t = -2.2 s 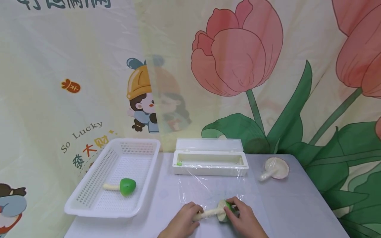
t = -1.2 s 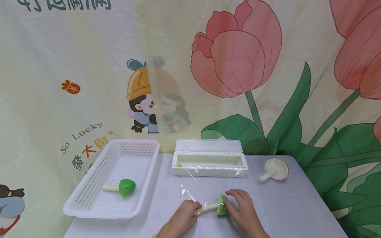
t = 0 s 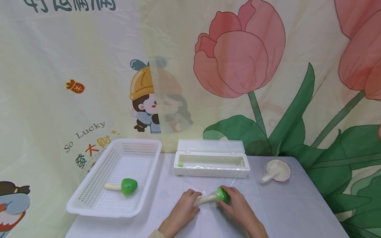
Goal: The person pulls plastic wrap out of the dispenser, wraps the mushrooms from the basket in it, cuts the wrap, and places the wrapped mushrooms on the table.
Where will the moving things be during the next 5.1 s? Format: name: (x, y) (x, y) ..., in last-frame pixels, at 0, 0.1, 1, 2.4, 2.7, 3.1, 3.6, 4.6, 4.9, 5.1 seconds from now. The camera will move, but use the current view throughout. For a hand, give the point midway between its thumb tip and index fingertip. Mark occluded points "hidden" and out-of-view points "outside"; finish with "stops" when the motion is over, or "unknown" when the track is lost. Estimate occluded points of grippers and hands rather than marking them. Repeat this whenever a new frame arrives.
green-capped toy mushroom: (216, 196) (215, 195) (213, 190) (211, 189) (209, 189) (210, 191) (211, 192) (209, 198) (208, 196) (194, 196)
sheet of clear plastic wrap: (212, 187) (211, 186) (210, 187) (210, 183) (210, 182) (210, 183) (209, 183) (204, 184) stops
left hand: (199, 203) (199, 201) (197, 202) (194, 195) (192, 195) (193, 197) (197, 199) (180, 174) (177, 167) (177, 165)
right hand: (217, 195) (217, 193) (223, 197) (218, 188) (222, 187) (221, 184) (221, 187) (216, 189) (216, 188) (215, 184)

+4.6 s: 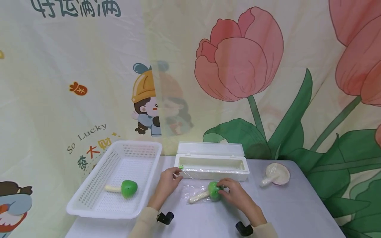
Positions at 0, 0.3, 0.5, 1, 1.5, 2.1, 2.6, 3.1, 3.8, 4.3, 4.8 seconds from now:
green-capped toy mushroom: (210, 192) (210, 191) (193, 197) stops
sheet of clear plastic wrap: (204, 186) (203, 185) (202, 184) (197, 184) (191, 187) stops
left hand: (180, 176) (177, 169) (177, 167) (176, 168) (173, 168) (179, 175) (179, 178) (177, 178) (175, 169) stops
right hand: (216, 191) (216, 190) (214, 186) (199, 174) (184, 170) (184, 168) (179, 168) stops

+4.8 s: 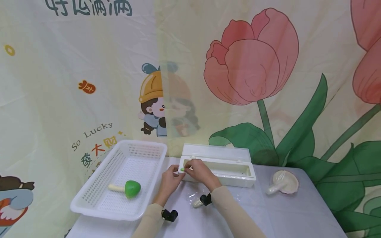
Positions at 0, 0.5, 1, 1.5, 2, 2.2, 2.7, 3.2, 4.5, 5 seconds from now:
small green cutter slider: (182, 170) (185, 169) (186, 169) (186, 170) (192, 170) (196, 171) (205, 171) (205, 172) (252, 176) (252, 176)
left hand: (180, 171) (181, 172) (181, 170) (183, 172) (183, 172) (183, 173) (184, 172) (188, 173) stops
right hand: (183, 171) (186, 171) (187, 171) (186, 171) (191, 172) (196, 172) (204, 174) (203, 174) (254, 178) (252, 177)

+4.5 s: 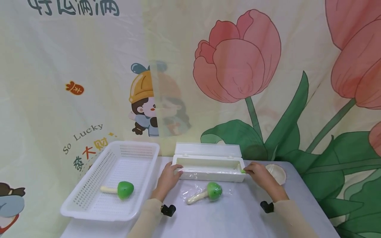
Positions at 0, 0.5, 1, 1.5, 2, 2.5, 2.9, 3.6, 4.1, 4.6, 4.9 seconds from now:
green-capped toy mushroom: (210, 192) (210, 192) (210, 192) (210, 192) (211, 197) (212, 207) (210, 214) (208, 215) (207, 211) stops
sheet of clear plastic wrap: (208, 188) (208, 188) (208, 188) (209, 186) (210, 189) (211, 198) (209, 205) (208, 206) (206, 206) (203, 206) (203, 207)
left hand: (180, 171) (180, 173) (188, 183) (195, 197) (196, 207) (195, 219) (193, 227) (191, 226) (189, 221) (186, 222) (184, 219)
right hand: (244, 172) (242, 171) (231, 178) (212, 190) (210, 197) (213, 207) (221, 212) (217, 211) (214, 208) stops

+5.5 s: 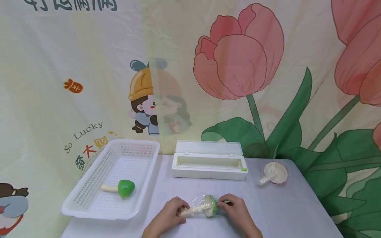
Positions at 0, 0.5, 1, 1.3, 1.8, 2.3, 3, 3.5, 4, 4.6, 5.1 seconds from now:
green-capped toy mushroom: (205, 207) (206, 205) (207, 204) (208, 201) (212, 201) (230, 199) (251, 194) (262, 193) (270, 200) (282, 194) (283, 185)
sheet of clear plastic wrap: (203, 205) (204, 205) (205, 203) (206, 201) (210, 201) (228, 199) (249, 193) (260, 193) (268, 201) (280, 194) (281, 185)
left hand: (186, 217) (185, 212) (186, 213) (186, 213) (190, 210) (208, 208) (229, 203) (243, 203) (253, 216) (262, 207) (264, 204)
right hand: (216, 204) (212, 202) (217, 200) (218, 197) (222, 202) (242, 199) (261, 193) (275, 193) (283, 199) (294, 195) (294, 187)

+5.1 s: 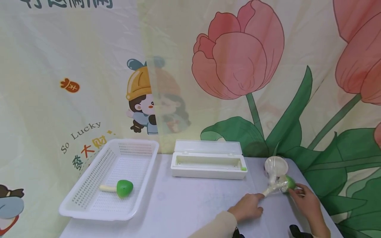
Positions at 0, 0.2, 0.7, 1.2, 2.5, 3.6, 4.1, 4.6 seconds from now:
green-capped toy mushroom: (282, 186) (283, 186) (288, 199) stops
sheet of clear plastic wrap: (280, 186) (281, 186) (286, 200) stops
left hand: (264, 204) (262, 205) (235, 184) (195, 161) (187, 164) (189, 165) stops
right hand: (294, 187) (294, 185) (285, 176) (266, 169) (236, 168) (222, 165) (221, 165) (213, 166)

